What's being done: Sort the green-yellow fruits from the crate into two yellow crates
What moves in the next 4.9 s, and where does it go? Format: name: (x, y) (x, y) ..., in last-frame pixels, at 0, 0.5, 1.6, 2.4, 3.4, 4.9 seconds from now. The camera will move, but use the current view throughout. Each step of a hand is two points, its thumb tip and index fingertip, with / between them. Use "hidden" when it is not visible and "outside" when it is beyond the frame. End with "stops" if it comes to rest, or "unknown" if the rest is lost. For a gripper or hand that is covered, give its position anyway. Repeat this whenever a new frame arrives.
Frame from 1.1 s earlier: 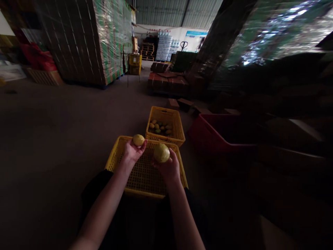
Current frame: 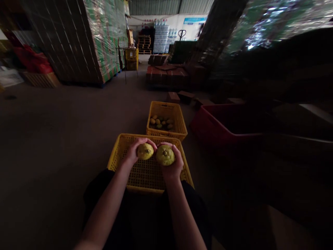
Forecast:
smaller yellow fruit: (145, 151) (145, 153) (136, 136) (142, 137) (149, 136) (147, 149)
larger green-yellow fruit: (165, 155) (165, 156) (160, 146) (161, 146) (163, 141) (164, 150)
left hand: (146, 139)/(153, 141) (146, 143)/(151, 144) (132, 134)/(143, 133) (135, 132)/(148, 135) (152, 144)/(148, 130) (155, 161)/(148, 144)
right hand: (172, 147)/(169, 146) (172, 147)/(167, 147) (168, 142)/(163, 142) (169, 145)/(158, 143) (157, 146)/(171, 135) (158, 150)/(157, 148)

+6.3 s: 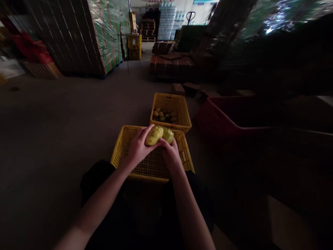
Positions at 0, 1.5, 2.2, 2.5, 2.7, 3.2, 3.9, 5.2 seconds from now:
smaller yellow fruit: (154, 135) (149, 139) (143, 137) (141, 136) (143, 136) (141, 138) stops
larger green-yellow fruit: (167, 135) hidden (163, 141) (162, 140) (163, 140) (161, 142) (159, 142) (158, 145)
left hand: (159, 142)/(155, 125) (145, 131)/(149, 136) (140, 127)/(147, 129) (138, 127)/(146, 126) (138, 128)/(146, 126) (138, 130)/(147, 128) stops

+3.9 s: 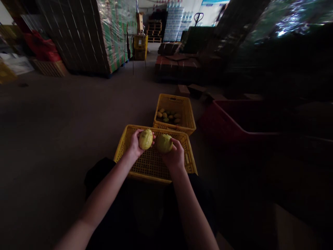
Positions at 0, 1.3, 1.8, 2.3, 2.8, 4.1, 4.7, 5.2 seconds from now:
smaller yellow fruit: (146, 140) (146, 140) (146, 140) (146, 140) (147, 140) (146, 135) (147, 133) (148, 133)
left hand: (143, 131)/(153, 131) (143, 131)/(153, 130) (143, 132)/(151, 129) (143, 132)/(152, 130) (144, 132)/(152, 129) (142, 126)/(148, 126) (142, 128)/(148, 127) (142, 129)/(156, 133)
right hand: (170, 138)/(165, 137) (167, 139)/(164, 139) (165, 140)/(164, 139) (165, 142)/(164, 138) (165, 143)/(165, 139) (171, 135)/(168, 137) (168, 139)/(166, 136) (173, 134)/(164, 135)

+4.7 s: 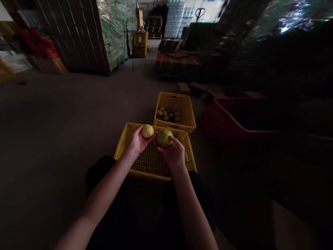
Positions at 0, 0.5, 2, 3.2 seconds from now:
smaller yellow fruit: (147, 131) (148, 131) (153, 131) (153, 125)
larger green-yellow fruit: (165, 138) (166, 137) (167, 138) (171, 132)
left hand: (143, 126)/(149, 125) (142, 127)/(156, 131) (150, 126)/(156, 128) (149, 124)/(150, 123)
right hand: (169, 137)/(166, 134) (174, 132)/(164, 133) (174, 132)/(164, 136) (173, 137)/(175, 133)

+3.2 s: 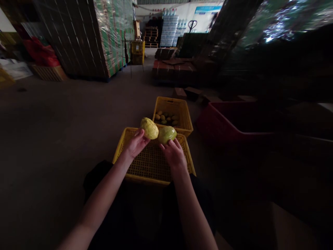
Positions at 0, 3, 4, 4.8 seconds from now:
smaller yellow fruit: (149, 128) (152, 132) hidden (132, 144)
larger green-yellow fruit: (167, 135) (166, 138) (161, 146) (145, 137)
right hand: (169, 140)/(171, 136) (171, 137)/(170, 136) (166, 137)/(162, 138) (141, 137)/(146, 134)

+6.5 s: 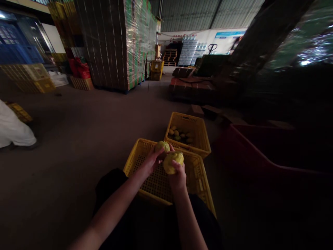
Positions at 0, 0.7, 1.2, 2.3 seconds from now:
smaller yellow fruit: (173, 162) (172, 158) (172, 154) (172, 158)
larger green-yellow fruit: (162, 148) (157, 150) (152, 151) (155, 152)
left hand: (165, 148)/(163, 145) (155, 144)/(157, 144) (148, 140)/(153, 142) (150, 142)/(158, 142)
right hand: (172, 160)/(169, 146) (164, 157)/(172, 154) (166, 156)/(173, 149) (175, 154)/(171, 152)

